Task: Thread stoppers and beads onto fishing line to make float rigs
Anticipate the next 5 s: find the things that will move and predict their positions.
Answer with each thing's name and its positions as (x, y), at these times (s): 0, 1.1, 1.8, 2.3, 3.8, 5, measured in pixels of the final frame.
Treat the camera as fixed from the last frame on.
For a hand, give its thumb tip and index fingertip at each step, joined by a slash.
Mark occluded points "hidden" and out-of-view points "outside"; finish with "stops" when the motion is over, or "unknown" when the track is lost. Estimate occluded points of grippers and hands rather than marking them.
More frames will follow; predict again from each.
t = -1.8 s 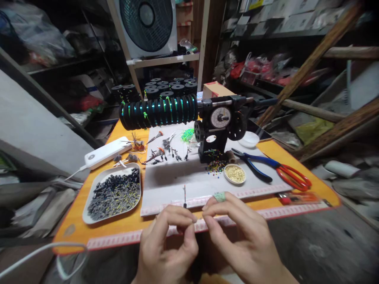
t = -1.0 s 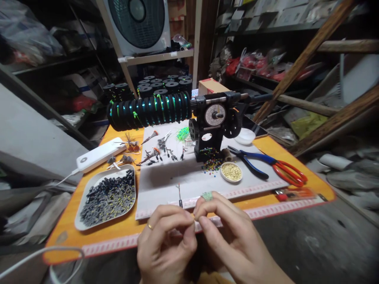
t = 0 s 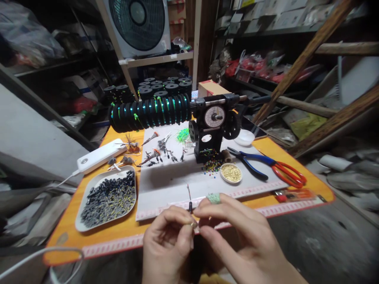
fishing line rig with black float seat: (191, 206) (186, 205) (187, 194) (189, 184) stops
left hand: (194, 223)/(189, 227) (198, 225)/(192, 229) (192, 213)/(196, 215) (186, 209)/(196, 204) (195, 210)/(196, 207) (180, 207)/(182, 209)
right hand: (207, 225)/(197, 219) (204, 227)/(206, 238) (209, 211)/(199, 215) (206, 202)/(205, 209) (207, 201)/(204, 208) (207, 201)/(204, 206)

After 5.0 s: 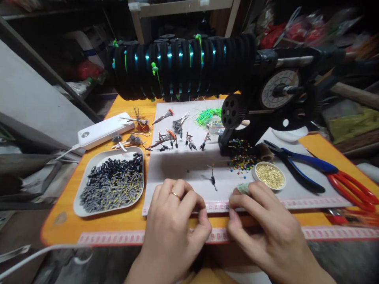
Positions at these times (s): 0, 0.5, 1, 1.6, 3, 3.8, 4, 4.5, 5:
fishing line rig with black float seat: (213, 180) (215, 180) (218, 180) (220, 180) (234, 209) (229, 217) (228, 219) (225, 220) (226, 217)
left hand: (196, 207)/(201, 212) (195, 207)/(201, 212) (195, 206)/(202, 211) (194, 206)/(199, 210) (218, 264)/(233, 279) (263, 241)/(254, 245) (258, 238)/(254, 246) (255, 238)/(255, 251) (258, 232)/(256, 242)
right hand: (235, 207)/(232, 214) (239, 207)/(235, 216) (242, 208)/(241, 217) (242, 207)/(241, 214) (266, 261)/(257, 264) outside outside outside outside

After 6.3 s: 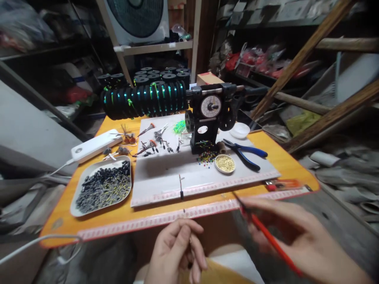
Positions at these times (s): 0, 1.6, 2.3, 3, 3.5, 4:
fishing line rig with black float seat: (182, 193) (179, 193) hidden hidden hidden (188, 171)
red-handled scissors: (266, 234) (286, 228) (277, 161) stops
left hand: (190, 225)/(200, 233) (180, 225)/(186, 238) unknown
right hand: (250, 233)/(237, 202) (259, 210)/(248, 192) (224, 171)/(215, 166) (184, 178)/(187, 191) (188, 172)/(190, 182) (191, 174)/(187, 172)

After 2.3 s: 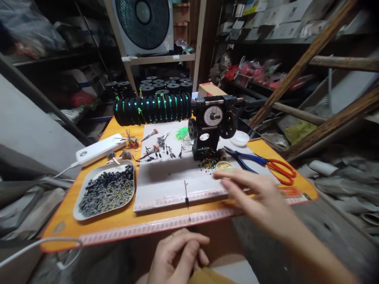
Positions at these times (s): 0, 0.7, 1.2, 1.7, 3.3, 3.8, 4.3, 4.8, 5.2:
fishing line rig with black float seat: hidden hidden hidden (191, 177) hidden hidden (175, 203) (185, 203) (193, 205)
right hand: (226, 178)/(217, 172) (190, 183)/(192, 196) (192, 177)/(193, 187) (194, 179)/(190, 177) unknown

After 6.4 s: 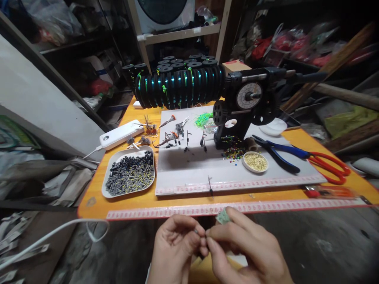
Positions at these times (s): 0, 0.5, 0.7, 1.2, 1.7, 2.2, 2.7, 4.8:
left hand: (207, 233)/(197, 227) (202, 229)/(196, 231) (200, 228)/(188, 217) (200, 227)/(185, 213) (203, 232)/(184, 217) (200, 244)/(201, 227) (204, 251)/(217, 256) (230, 219)/(224, 229)
right hand: (217, 237)/(210, 250) (214, 238)/(210, 256) (212, 236)/(209, 252) (210, 236)/(209, 254) (208, 233)/(206, 250) (205, 230)/(200, 241) (208, 232)/(209, 248) (240, 206)/(236, 211)

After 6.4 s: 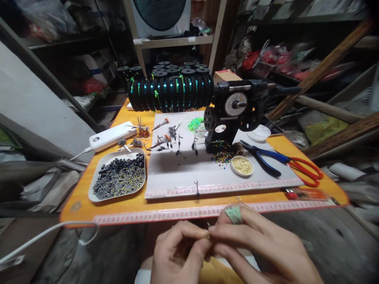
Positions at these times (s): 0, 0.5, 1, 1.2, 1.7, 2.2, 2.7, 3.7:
fishing line rig with black float seat: (198, 195) (199, 198) (195, 204) (201, 203) (205, 207) (205, 208) (202, 204) (210, 210)
tiny gold bead: (209, 235) hidden hidden hidden (214, 271) hidden hidden hidden
right hand: (228, 240)/(213, 235) (231, 265)/outside unknown

